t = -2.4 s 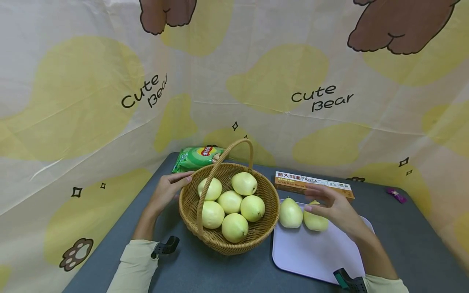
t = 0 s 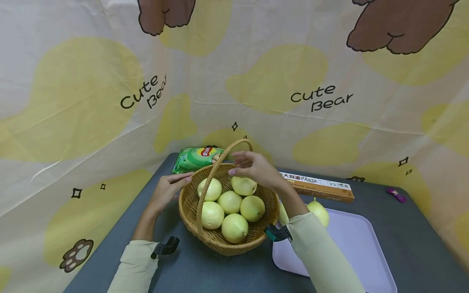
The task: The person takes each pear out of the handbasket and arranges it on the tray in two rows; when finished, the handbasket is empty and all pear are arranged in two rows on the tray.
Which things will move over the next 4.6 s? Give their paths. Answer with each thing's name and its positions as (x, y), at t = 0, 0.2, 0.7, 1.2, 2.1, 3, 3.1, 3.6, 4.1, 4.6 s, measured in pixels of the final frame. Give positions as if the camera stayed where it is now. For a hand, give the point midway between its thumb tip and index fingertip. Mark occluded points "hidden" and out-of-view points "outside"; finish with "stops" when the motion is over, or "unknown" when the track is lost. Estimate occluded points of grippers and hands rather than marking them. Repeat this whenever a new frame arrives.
pale yellow pear: (210, 190) (210, 190) (210, 190) (210, 190) (210, 190) (209, 190) (209, 190) (210, 188) (216, 183) (228, 187)
right hand: (227, 164) (225, 164) (217, 167) (209, 174) (204, 185) (204, 189) (204, 190) (206, 186) (211, 182) (222, 184)

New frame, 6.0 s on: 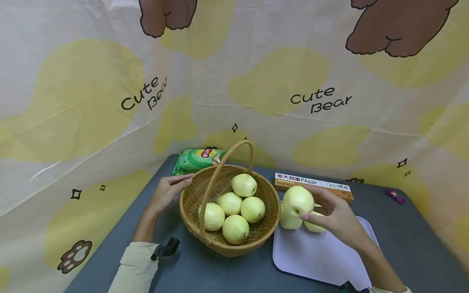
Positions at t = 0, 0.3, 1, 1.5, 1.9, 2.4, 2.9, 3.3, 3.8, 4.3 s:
pale yellow pear: (298, 202) (314, 206) (333, 210) (343, 213) (345, 217) (345, 224) stops
right hand: (299, 201) (314, 205) (334, 209) (345, 212) (347, 215) (345, 221) stops

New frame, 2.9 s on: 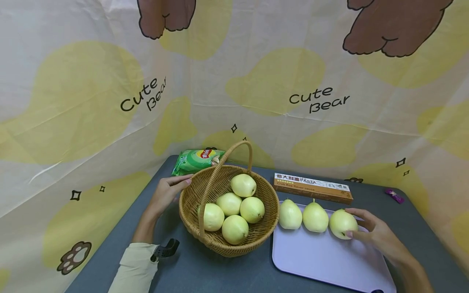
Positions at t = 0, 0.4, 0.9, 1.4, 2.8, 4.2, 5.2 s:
right hand: (343, 221) (343, 219) (345, 219) (346, 219) (354, 215) (308, 196) (258, 184)

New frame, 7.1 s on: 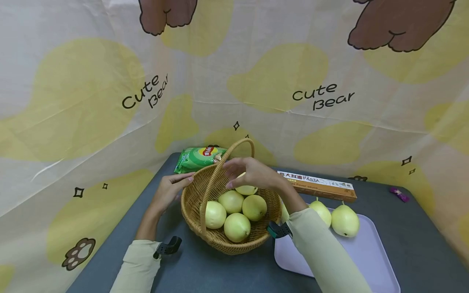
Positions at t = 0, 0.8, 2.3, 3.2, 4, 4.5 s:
pale yellow pear: (213, 215) (213, 215) (212, 214) (211, 215) (219, 201) (234, 198)
right hand: (221, 177) (208, 190) (205, 210) (204, 213) (213, 197) (229, 190)

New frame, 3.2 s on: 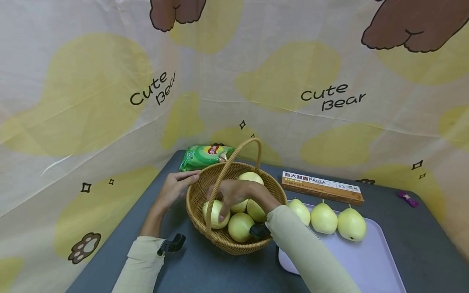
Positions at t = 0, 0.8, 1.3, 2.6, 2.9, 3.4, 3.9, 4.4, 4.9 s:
pale yellow pear: (216, 214) (225, 201) (240, 198) (299, 202) (319, 207) (347, 212) (360, 214) (375, 216) (384, 221)
right hand: (209, 212) (219, 196) (235, 190) (298, 194) (317, 198) (349, 202) (363, 206) (379, 208) (387, 215)

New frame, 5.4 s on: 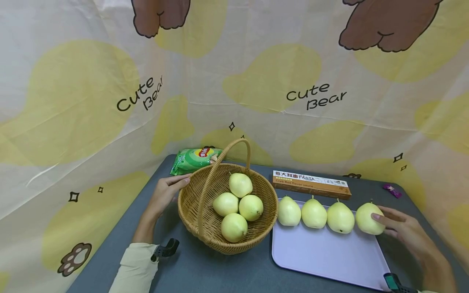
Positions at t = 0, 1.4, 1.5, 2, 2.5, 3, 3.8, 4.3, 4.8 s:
right hand: (369, 211) (366, 212) (366, 213) (366, 215) (375, 204) (373, 195) (321, 190) (292, 184) (267, 179)

